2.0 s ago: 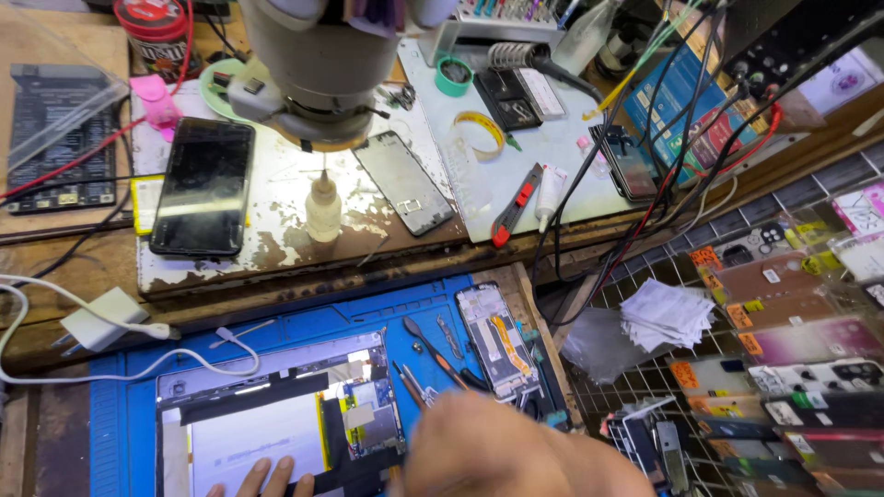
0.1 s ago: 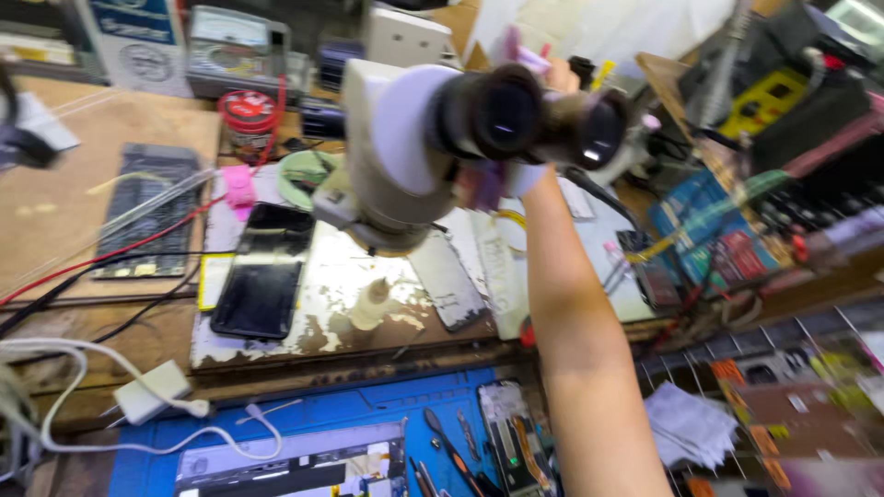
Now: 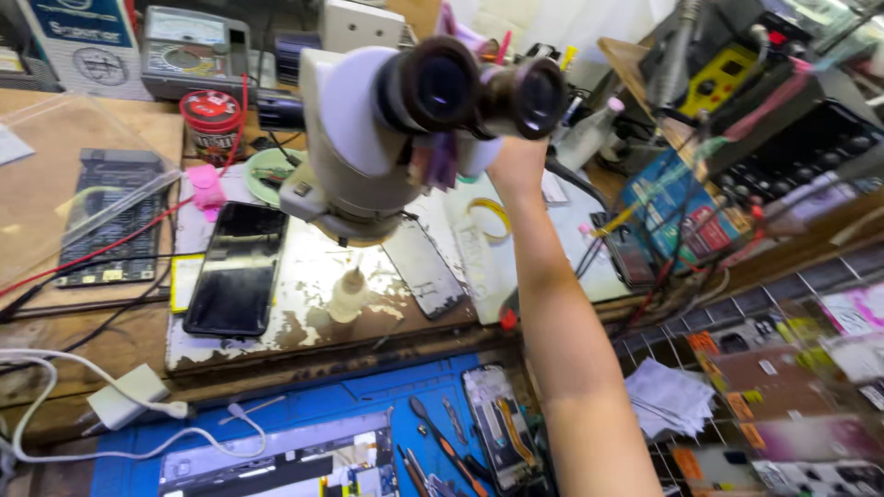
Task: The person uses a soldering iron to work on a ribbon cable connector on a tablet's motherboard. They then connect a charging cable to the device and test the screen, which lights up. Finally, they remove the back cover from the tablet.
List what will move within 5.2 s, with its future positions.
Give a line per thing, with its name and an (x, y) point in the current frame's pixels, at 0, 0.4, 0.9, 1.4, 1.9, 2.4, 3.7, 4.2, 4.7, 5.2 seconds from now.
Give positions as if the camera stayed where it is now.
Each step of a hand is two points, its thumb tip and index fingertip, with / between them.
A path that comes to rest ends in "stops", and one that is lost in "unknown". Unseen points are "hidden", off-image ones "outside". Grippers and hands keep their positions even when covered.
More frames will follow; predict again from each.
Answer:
clear flux syringe with red collar: hidden (544, 367) outside outside outside outside outside outside outside (574, 428)
left hand: outside/(323, 482) outside outside stops
right hand: (493, 109)/(517, 71) (601, 355)/(551, 344) (488, 453)/outside (484, 472)/outside (482, 473)/outside (481, 474)/outside (483, 481)/outside (483, 479)/outside (484, 477)/outside (565, 436)/(572, 402)

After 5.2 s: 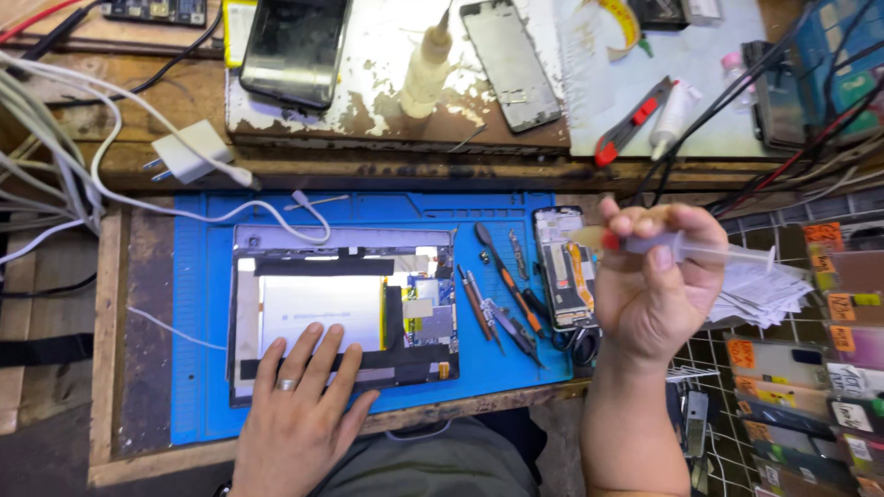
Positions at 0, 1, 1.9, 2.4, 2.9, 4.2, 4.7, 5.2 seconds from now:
black-handled soldering iron: hidden outside outside outside outside (744, 212) (736, 223) (685, 284)
clear flux syringe with red collar: (673, 247) (602, 62) (584, 80) stops
metal tweezers: (506, 323) (506, 323) (506, 323) (506, 323) (506, 323) (506, 323) (473, 329) (438, 335)
left hand: (372, 397)/(353, 351) (365, 388)/(348, 347) (348, 351)/(342, 321) unknown
right hand: (653, 257)/(672, 221) (624, 90)/(628, 25) (612, 92)/(625, 45) (767, 47)/(786, 8) outside (738, 266)/(766, 238) (739, 275)/(755, 251) (690, 328)/(708, 311)

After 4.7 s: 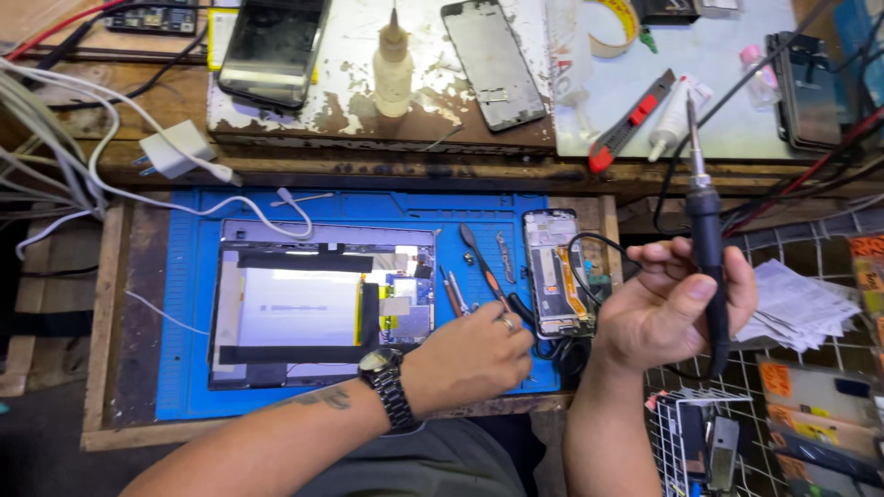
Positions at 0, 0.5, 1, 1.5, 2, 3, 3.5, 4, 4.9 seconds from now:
black-handled soldering iron: (706, 228) (642, 291) (474, 385) (481, 382) (462, 387) (453, 387) stops
metal tweezers: (453, 327) (412, 327) (369, 328) (374, 330) (372, 330) (370, 332) hidden hidden hidden
left hand: (512, 369)/(508, 366) (373, 359)/(386, 321) (337, 359)/(354, 325) (346, 352)/(361, 324) (346, 351)/(359, 324) (345, 354)/(355, 326) stops
right hand: (710, 286)/(736, 261) (650, 339)/(676, 322) (494, 415)/(508, 392) (499, 411)/(511, 386) (479, 411)/(486, 388) (474, 411)/(478, 392) stops

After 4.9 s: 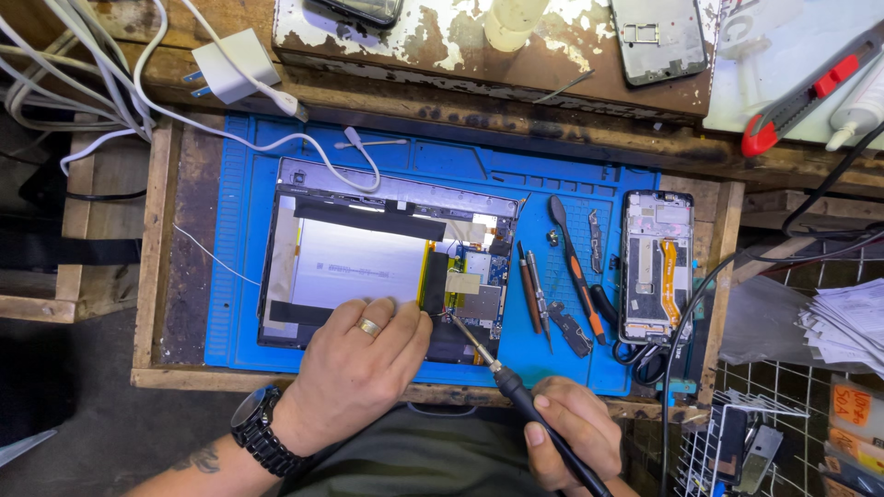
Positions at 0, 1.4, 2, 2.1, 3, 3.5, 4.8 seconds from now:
right hand: (534, 422)/(545, 400) (540, 420)/(550, 400) (538, 419)/(548, 396) (538, 419)/(548, 397) (553, 419)/(565, 398) (544, 418)/(554, 396) (534, 426)/(542, 404)

